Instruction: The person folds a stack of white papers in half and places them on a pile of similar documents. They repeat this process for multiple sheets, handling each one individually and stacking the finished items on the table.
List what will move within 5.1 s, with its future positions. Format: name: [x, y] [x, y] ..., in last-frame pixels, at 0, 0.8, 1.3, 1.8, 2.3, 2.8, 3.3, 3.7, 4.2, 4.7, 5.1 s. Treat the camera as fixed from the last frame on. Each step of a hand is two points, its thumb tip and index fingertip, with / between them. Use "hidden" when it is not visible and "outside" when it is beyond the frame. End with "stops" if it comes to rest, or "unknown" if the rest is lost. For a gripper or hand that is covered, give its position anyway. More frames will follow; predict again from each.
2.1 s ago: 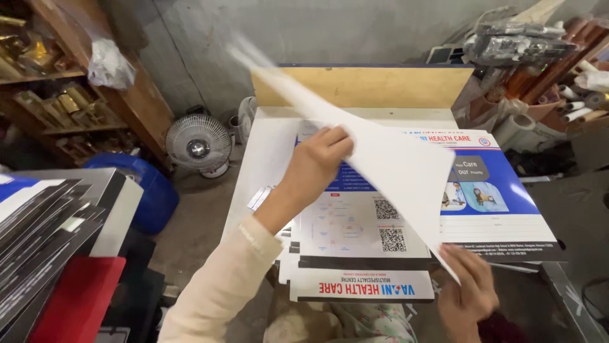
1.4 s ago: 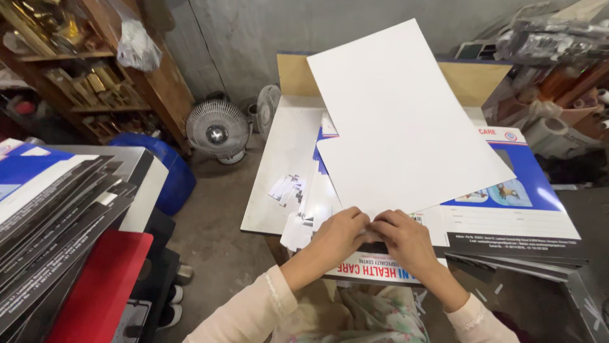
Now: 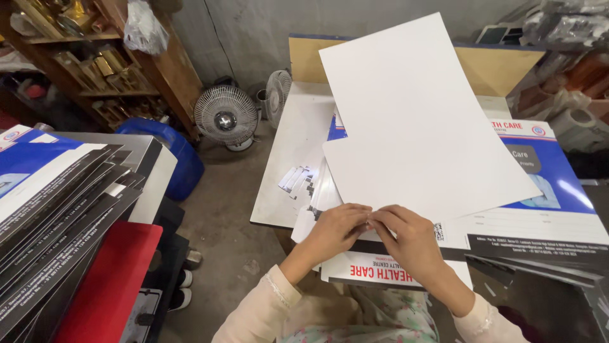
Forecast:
printed health care folder sheet with white back: [414, 129] [410, 125] [410, 128] [407, 130] [408, 130] [377, 126] [334, 152] [334, 146] [338, 148] [347, 145] [355, 153]
left hand: [366, 228]/[371, 217] [363, 227]/[368, 221] [364, 227]/[367, 222] [367, 227]/[369, 222] [372, 229]/[370, 224] [393, 231]/[389, 229] [369, 210]/[364, 172] [359, 196]/[362, 172] [341, 194]/[344, 171] [376, 219]/[377, 187] [354, 234]/[333, 181]
right hand: [375, 223]/[373, 216] [372, 224]/[371, 219] [376, 221]/[376, 216] [377, 225]/[377, 219] [390, 228]/[393, 221] [440, 251]/[448, 238] [433, 233]/[430, 230] [422, 226]/[452, 211] [379, 248]/[422, 210] [418, 244]/[429, 216] [384, 294]/[407, 249]

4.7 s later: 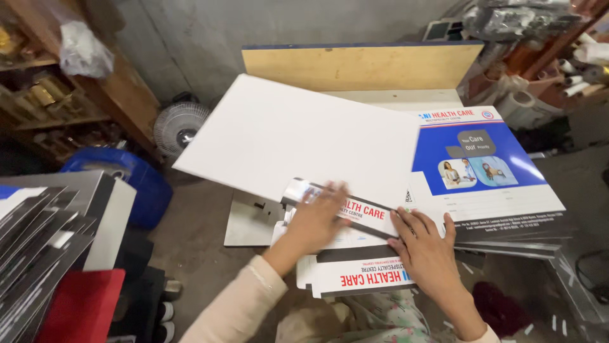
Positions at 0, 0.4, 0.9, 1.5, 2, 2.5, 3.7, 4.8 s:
printed health care folder sheet with white back: [309, 152] [317, 160] [348, 197] [38, 153] outside outside stops
printed health care folder sheet with white back: [428, 181] [428, 181] [428, 181] [428, 181] [428, 181] [428, 181] [324, 162] [336, 146]
left hand: [348, 222]/[345, 190] [328, 241]/[301, 190] [345, 307]/[346, 261] outside outside [259, 341]/[254, 318] [339, 223]/[340, 212] [323, 191]/[331, 173]
right hand: [391, 242]/[397, 212] [364, 298]/[380, 249] [356, 300]/[350, 294] [138, 250]/[68, 245] outside [317, 307]/[298, 246] [382, 239]/[382, 208] [445, 247]/[437, 226]

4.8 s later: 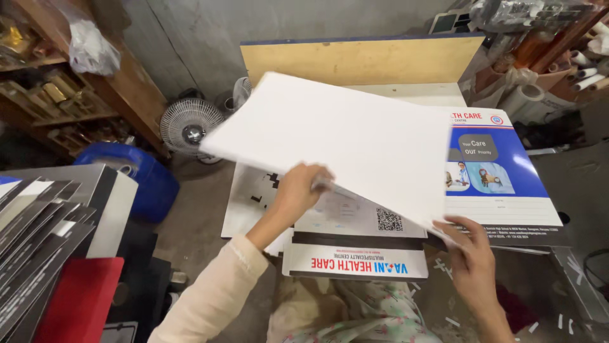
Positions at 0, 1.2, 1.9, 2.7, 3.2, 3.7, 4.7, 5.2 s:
printed health care folder sheet with white back: [343, 143] [374, 122] [369, 127] [366, 124] [365, 123] [348, 129] [301, 149] [303, 152]
left hand: [329, 188]/[337, 170] [328, 225]/[320, 210] [325, 230]/[331, 213] [321, 228]/[329, 216] [321, 228]/[329, 214] [337, 226]/[331, 227] [324, 196]/[311, 174] [326, 191]/[320, 165]
right hand: [451, 246]/[443, 224] [336, 226]/[341, 212] [344, 219]/[345, 214] [328, 221]/[330, 218] [332, 223]/[333, 217] unknown

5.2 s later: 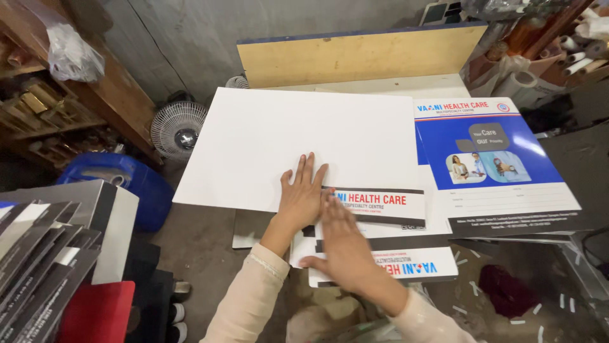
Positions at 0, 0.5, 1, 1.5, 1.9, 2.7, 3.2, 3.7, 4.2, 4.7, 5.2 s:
printed health care folder sheet with white back: [306, 152] [300, 158] [314, 152] [262, 80] outside outside stops
printed health care folder sheet with white back: [442, 171] [442, 171] [442, 171] [442, 171] [442, 171] [442, 171] [442, 171] [423, 171] [442, 103] [271, 149] [284, 151]
left hand: [332, 190]/[323, 164] [376, 230]/[375, 198] [350, 234]/[325, 188] [197, 175]/[211, 155] outside outside [329, 327]/[330, 309] [386, 333]/[380, 308] [451, 249]/[439, 189] [328, 225]/[339, 207] [340, 186]/[328, 164]
right hand: [309, 259]/[336, 200] [390, 237]/[412, 199] [424, 218]/[415, 205] [263, 269]/[278, 185] outside [251, 287]/[234, 227] [347, 285]/[342, 253] [349, 249]/[346, 242] [536, 220]/[544, 191] [394, 237]/[402, 188] [359, 181]/[352, 163]

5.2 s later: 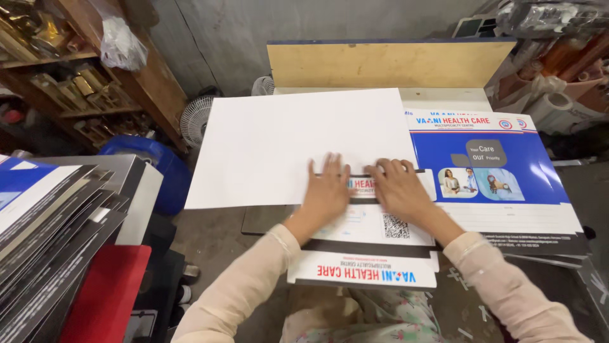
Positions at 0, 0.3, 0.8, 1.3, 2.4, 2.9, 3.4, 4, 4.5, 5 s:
printed health care folder sheet with white back: [304, 148] [299, 154] [340, 131] [419, 124] [411, 134] [409, 132] [410, 133] [408, 131] [399, 133] [340, 132]
left hand: [355, 186]/[346, 164] [348, 195]/[338, 169] [327, 159]/[327, 151] [328, 175]/[332, 161] [341, 226]/[348, 211] [340, 224]/[344, 216] [339, 223]/[343, 217] [339, 225]/[344, 215] [342, 220]/[342, 212] [388, 235]/[379, 232]
right hand: [375, 183]/[369, 165] [393, 188]/[395, 159] [465, 215]/[458, 200] [372, 224]/[352, 215] [362, 217]/[363, 213] [343, 216]/[343, 213] [346, 215]/[344, 209] [348, 219]/[351, 216] [465, 258]/[475, 245] [404, 231]/[406, 226]

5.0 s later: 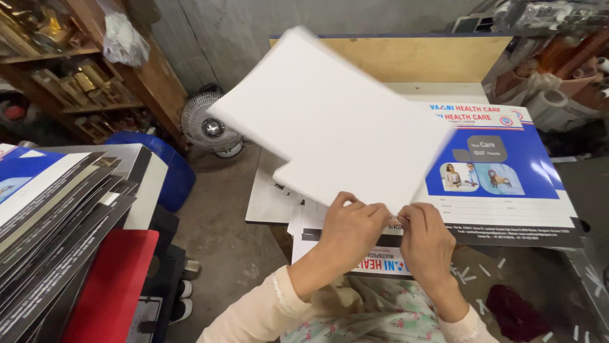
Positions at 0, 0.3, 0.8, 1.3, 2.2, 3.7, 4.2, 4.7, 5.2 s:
printed health care folder sheet with white back: [338, 124] [284, 174] [307, 147] [300, 148] [320, 140] [10, 174] outside outside outside
printed health care folder sheet with white back: [442, 181] [442, 181] [442, 181] [442, 181] [442, 181] [442, 181] [442, 181] [442, 181] [446, 137]
left hand: [387, 220]/[379, 218] [324, 215]/[304, 176] [322, 191]/[301, 164] [324, 191]/[307, 168] [370, 206]/[368, 174] outside outside [246, 317]/[244, 293] [426, 283]/[393, 222]
right hand: [403, 217]/[404, 212] [415, 216]/[417, 212] [414, 210]/[421, 211] [308, 246]/[334, 196] [404, 223]/[413, 192] [109, 247]/[40, 242] outside [344, 296]/[326, 229] [465, 198]/[459, 188]

